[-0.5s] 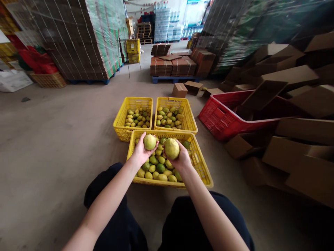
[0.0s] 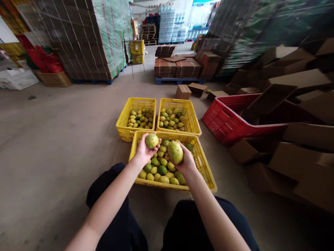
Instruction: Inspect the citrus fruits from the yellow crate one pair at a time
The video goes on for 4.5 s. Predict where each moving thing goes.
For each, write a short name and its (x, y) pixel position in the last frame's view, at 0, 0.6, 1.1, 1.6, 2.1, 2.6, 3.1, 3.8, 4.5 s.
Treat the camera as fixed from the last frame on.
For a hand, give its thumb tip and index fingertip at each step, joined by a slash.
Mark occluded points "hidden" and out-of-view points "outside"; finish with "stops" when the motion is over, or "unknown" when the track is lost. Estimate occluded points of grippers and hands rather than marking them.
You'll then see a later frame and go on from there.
small yellow-green lemon: (151, 141) (160, 141) (162, 142) (163, 140) (164, 139) (163, 136) (161, 137) (160, 138) (155, 142)
bumpy yellow-green lemon: (175, 152) (176, 145) (175, 147) (179, 142) (180, 142) (179, 140) (176, 144) (174, 144) (178, 150)
left hand: (149, 134)/(157, 134) (155, 134)/(163, 138) (162, 135)/(163, 137) (168, 148)/(163, 132) (168, 150)/(163, 132) (158, 137)/(157, 131) (164, 139)/(162, 135) (159, 135)/(161, 135) (152, 133)/(161, 134)
right hand: (177, 143)/(171, 143) (181, 140)/(172, 141) (178, 140)/(171, 142) (174, 147)/(180, 134) (173, 150)/(185, 136) (183, 144)/(183, 137) (176, 145)/(173, 140) (180, 139)/(174, 139) (179, 141)/(176, 141)

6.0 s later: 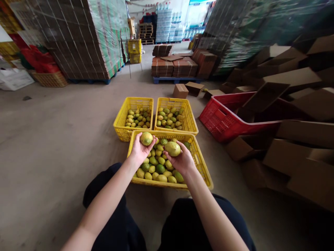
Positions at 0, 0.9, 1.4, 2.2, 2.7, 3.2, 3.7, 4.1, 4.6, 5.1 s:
small yellow-green lemon: (147, 139) (158, 141) (158, 140) (155, 140) (151, 144) (146, 142) (149, 142) (151, 144) (149, 142) (145, 144)
bumpy yellow-green lemon: (173, 149) (176, 142) (176, 143) (173, 143) (169, 150) (173, 150) (172, 151) (171, 149) (171, 151) (170, 152)
left hand: (142, 133)/(150, 132) (167, 148)/(160, 133) (166, 148)/(163, 139) (156, 134)/(156, 131) (147, 137)/(156, 137) (144, 134)/(151, 136) (147, 133)/(150, 135) (147, 134)/(153, 136) (145, 136)/(151, 136) (141, 138)/(146, 137)
right hand: (174, 141)/(171, 142) (170, 145)/(177, 134) (168, 147)/(178, 137) (167, 144)/(175, 136) (167, 141)/(167, 142) (175, 143)/(172, 142) (172, 140)/(171, 142) (174, 139)/(171, 141) (174, 143)/(170, 143) (170, 141)/(165, 144)

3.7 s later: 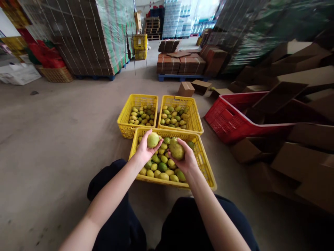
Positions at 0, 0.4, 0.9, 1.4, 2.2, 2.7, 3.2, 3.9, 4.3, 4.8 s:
small yellow-green lemon: (153, 140) (155, 142) (153, 140) (149, 142) (151, 139) (150, 138) (159, 136) (160, 138) (158, 142) (154, 142)
bumpy yellow-green lemon: (176, 149) (176, 148) (176, 150) (174, 150) (175, 149) (180, 148) (187, 142) (183, 142) (174, 147) (180, 149)
left hand: (151, 130)/(155, 133) (151, 132)/(157, 134) (149, 134)/(155, 134) (145, 136)/(150, 135) (146, 131)/(154, 132) (147, 129)/(158, 134) (166, 144)/(157, 129) (163, 137)/(158, 132) (154, 133)/(163, 143) (152, 132)/(161, 133)
right hand: (177, 139)/(175, 141) (179, 138)/(176, 140) (179, 142)/(175, 142) (175, 140)/(170, 142) (177, 141)/(172, 141) (182, 140)/(174, 141) (177, 145)/(189, 137) (180, 142)/(187, 134) (176, 140)/(169, 142) (183, 138)/(176, 139)

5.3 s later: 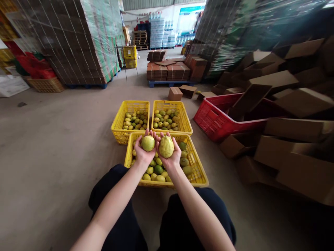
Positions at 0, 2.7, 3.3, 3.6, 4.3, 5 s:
large pale green lemon: hidden (145, 143) (145, 143) (131, 145) (126, 143) (147, 141)
left hand: (142, 136)/(147, 130) (147, 148)/(144, 143) (148, 146)/(144, 143) (127, 141)/(134, 145) (124, 138)/(130, 139) (154, 145)/(151, 138)
right hand: (171, 138)/(168, 134) (189, 176)/(179, 174) (167, 149)/(163, 143) (166, 150)/(164, 146) (151, 165)/(150, 161) (170, 143)/(171, 135)

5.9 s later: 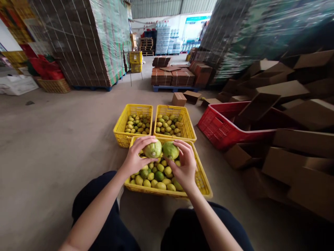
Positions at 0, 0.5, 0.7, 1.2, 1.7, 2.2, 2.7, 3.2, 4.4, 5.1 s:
large pale green lemon: (152, 149) (148, 159) (149, 157) (148, 157) (149, 159) (173, 146) (169, 148) (167, 156) (169, 147) (170, 151)
small smooth green-yellow lemon: (170, 151) (167, 157) (166, 157) (164, 154) (154, 148) (147, 141) (153, 149) (152, 150) (153, 146) (145, 145)
left hand: (159, 158)/(158, 142) (150, 151)/(151, 148) (148, 143)/(155, 151) (145, 145)/(152, 148) (146, 144)/(152, 139) (154, 147)/(148, 134) (160, 157)/(155, 141) (150, 141)/(155, 148) (158, 154)/(152, 141) (143, 138)/(149, 140)
right hand: (168, 157)/(173, 144) (163, 167)/(166, 154) (166, 151)/(166, 153) (158, 153)/(164, 149) (141, 167)/(151, 150) (166, 152)/(177, 139) (166, 152)/(172, 141) (167, 146)/(161, 151) (163, 153)/(176, 142) (174, 143)/(167, 143)

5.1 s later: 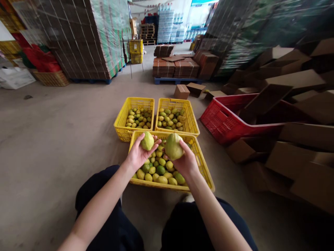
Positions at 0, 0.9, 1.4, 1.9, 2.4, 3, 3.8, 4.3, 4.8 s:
large pale green lemon: (174, 146) (170, 152) (171, 153) (172, 153) (173, 154) (171, 149) (171, 142) stops
left hand: (145, 133)/(152, 135) (143, 141)/(148, 140) (142, 137)/(150, 141) (144, 139)/(149, 141) (143, 141)/(150, 140) (141, 138)/(150, 136) (154, 142)/(147, 132) (160, 148)/(155, 136) (160, 148)/(154, 136)
right hand: (179, 139)/(170, 139) (172, 143)/(169, 144) (174, 143)/(169, 145) unknown

